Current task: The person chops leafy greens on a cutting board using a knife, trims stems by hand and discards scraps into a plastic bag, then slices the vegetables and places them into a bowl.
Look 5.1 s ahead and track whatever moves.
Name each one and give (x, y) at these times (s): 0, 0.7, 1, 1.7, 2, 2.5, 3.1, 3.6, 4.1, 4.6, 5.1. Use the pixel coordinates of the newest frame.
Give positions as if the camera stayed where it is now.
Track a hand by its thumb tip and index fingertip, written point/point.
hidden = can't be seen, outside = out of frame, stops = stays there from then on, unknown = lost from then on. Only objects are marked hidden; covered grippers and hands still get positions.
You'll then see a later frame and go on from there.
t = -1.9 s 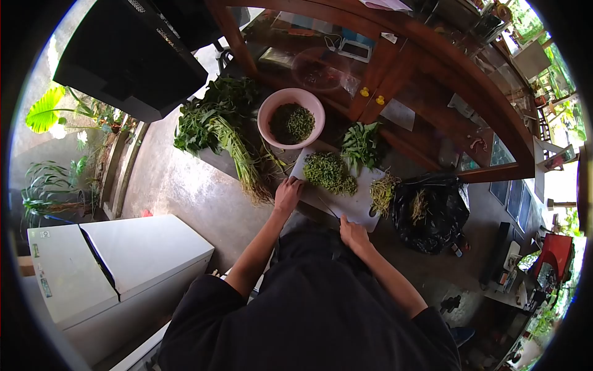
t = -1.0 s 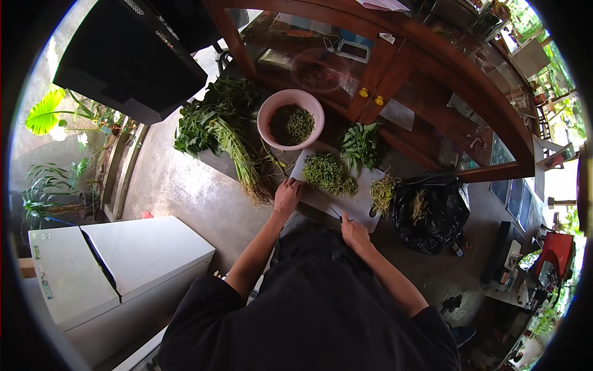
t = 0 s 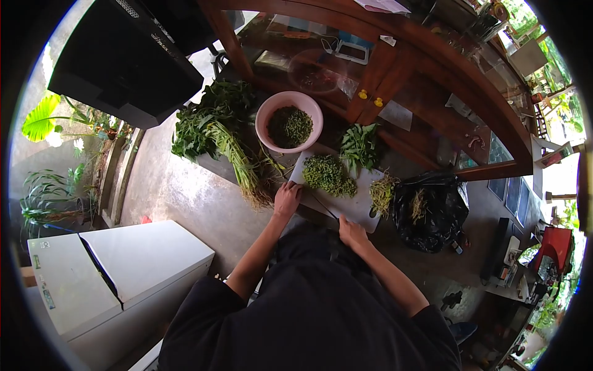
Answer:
kitchen knife: (324, 207) (328, 210) (326, 211) (321, 208) (327, 199) (345, 198) (367, 196) (368, 191) (361, 194) stops
single leafy green stem: (275, 164) (275, 164) (275, 164) (275, 164) (275, 164) (275, 164) (275, 164) (275, 164) (275, 164) (264, 154) (252, 157)
left hand: (299, 190)/(300, 185) (297, 191)/(298, 184) (295, 190)/(296, 184) (297, 191)/(297, 183) (300, 185)/(300, 178) (317, 175)/(320, 167) (335, 187)/(334, 185) (308, 180)/(307, 183) (259, 175)/(263, 175) (239, 171)/(244, 171) (243, 166)/(246, 165)
right hand: (344, 224)/(344, 217) (342, 226)/(347, 217) (340, 227)/(345, 216) (335, 215)/(339, 210) (340, 208)/(344, 203) (349, 211)/(354, 205) (360, 206)/(369, 207) (349, 202)/(359, 205) (286, 177)/(287, 174) (261, 168)/(264, 164) (259, 166)/(262, 163)

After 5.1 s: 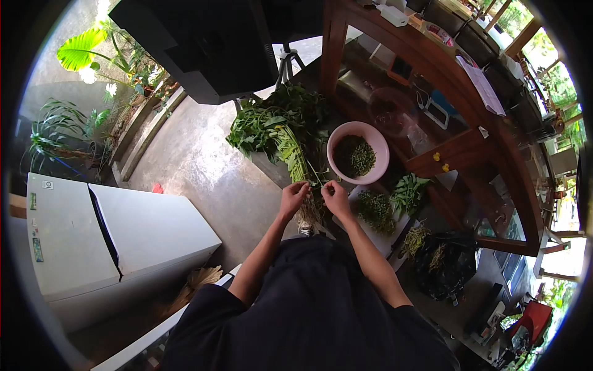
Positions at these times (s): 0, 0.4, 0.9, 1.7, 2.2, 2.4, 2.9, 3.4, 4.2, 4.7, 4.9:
single leafy green stem: (316, 175) (323, 180) (322, 178) (330, 183) (331, 185) (334, 184) (345, 194) (356, 202) (392, 223) (400, 227) (400, 220)
left hand: (307, 182)/(309, 181) (309, 180)/(309, 176) (309, 179)/(310, 177) (323, 180)/(327, 179) (327, 185)/(330, 183) (329, 187)/(332, 186) (342, 200)/(345, 196) (358, 207)/(358, 203) (392, 223)/(392, 224) (404, 220)/(403, 222) (405, 214)/(404, 217)
right hand: (322, 187)/(325, 185) (327, 187)/(331, 181) (327, 188)/(330, 186) (335, 194)/(331, 192) (334, 202)/(332, 200) (340, 196)/(339, 193) (348, 196)/(349, 195) (362, 205)/(365, 204) (397, 226)/(400, 224) (414, 232)/(413, 231) (410, 238)/(410, 237)

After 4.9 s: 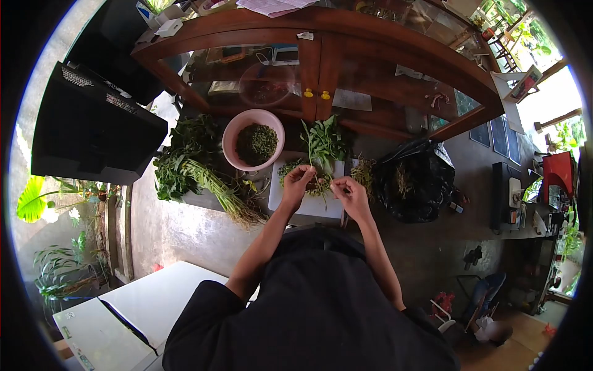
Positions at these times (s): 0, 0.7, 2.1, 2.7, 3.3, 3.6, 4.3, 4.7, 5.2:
single leafy green stem: (315, 173) (332, 171) (338, 173) (335, 174) (336, 175) (339, 174) (349, 166) (332, 175) (296, 189)
left hand: (311, 166)/(314, 169) (331, 166)/(330, 168) (336, 163)/(336, 165) (334, 162)/(335, 165) (336, 166)/(335, 168) (339, 163)/(340, 166) (346, 165)/(350, 164) (326, 176)/(327, 174) (294, 191)/(293, 188)
right hand: (333, 184)/(335, 183) (344, 190)/(348, 188) (348, 188)/(350, 189) (343, 189)/(346, 190) (352, 184)/(355, 185) (364, 182)/(365, 183) (373, 183)/(376, 181) (346, 177)/(347, 172) (304, 189)/(302, 185)

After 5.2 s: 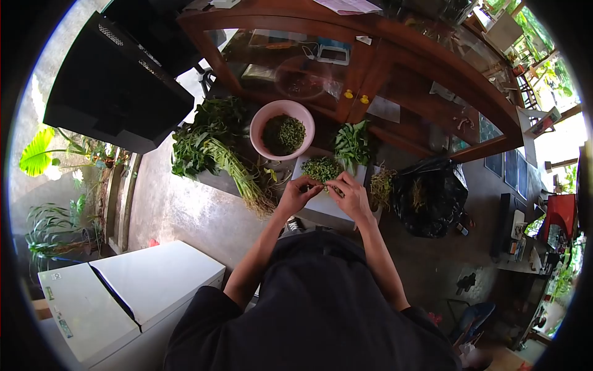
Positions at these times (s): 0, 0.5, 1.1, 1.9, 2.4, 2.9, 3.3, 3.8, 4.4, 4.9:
kitchen knife: (368, 185) (368, 185) (368, 185) (368, 185) (368, 185) (368, 185) (368, 185) (366, 191) (381, 205) (372, 219)
single leafy green stem: (323, 185) (331, 182) (342, 163) (347, 160) (323, 189) (326, 195) (343, 202) (345, 200) (358, 199) (362, 200)
left hand: (320, 186)/(319, 183) (327, 182)/(327, 179) (334, 160)/(334, 165) (336, 150)/(337, 148) (299, 157)/(302, 156) (319, 183)/(319, 170) (341, 201)/(344, 199) (341, 200)/(343, 198) (355, 198)/(355, 197) (359, 197)/(361, 195)
right hand: (331, 186)/(330, 181) (334, 182)/(336, 180) (358, 159)/(355, 159) (362, 152)/(360, 150) (322, 189)/(325, 180) (338, 198)/(338, 195) (349, 204)/(349, 202) (361, 207)/(370, 200) (376, 217)/(384, 211) (373, 246)/(377, 229)

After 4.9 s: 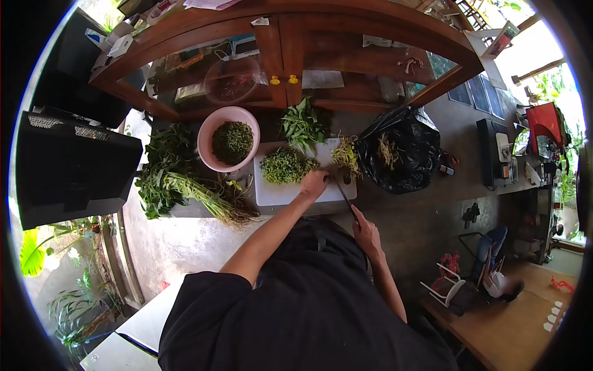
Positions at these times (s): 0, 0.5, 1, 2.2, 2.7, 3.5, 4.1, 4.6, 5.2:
kitchen knife: (345, 196) (347, 195) (352, 199) (348, 203) (346, 204) (345, 211) (277, 222) (230, 234) (219, 228)
single leafy green stem: (331, 177) (331, 178) (322, 174) (314, 181) (313, 181) (310, 185) (278, 189) (256, 193) (258, 190)
left hand: (327, 176)/(328, 173) (328, 178)/(328, 175) (318, 177)/(317, 174) (313, 183)/(314, 178) (313, 184)/(313, 179) (310, 185)/(310, 181) (279, 194)/(278, 189) (256, 194)/(255, 190) (258, 193)/(257, 188)
right hand: (356, 221)/(355, 203) (354, 220)/(352, 202) (354, 219)/(353, 200) (359, 218)/(358, 199) (357, 216)/(357, 198) (360, 223)/(360, 205) (327, 218)/(320, 201) (303, 210)/(290, 197) (305, 210)/(291, 197)

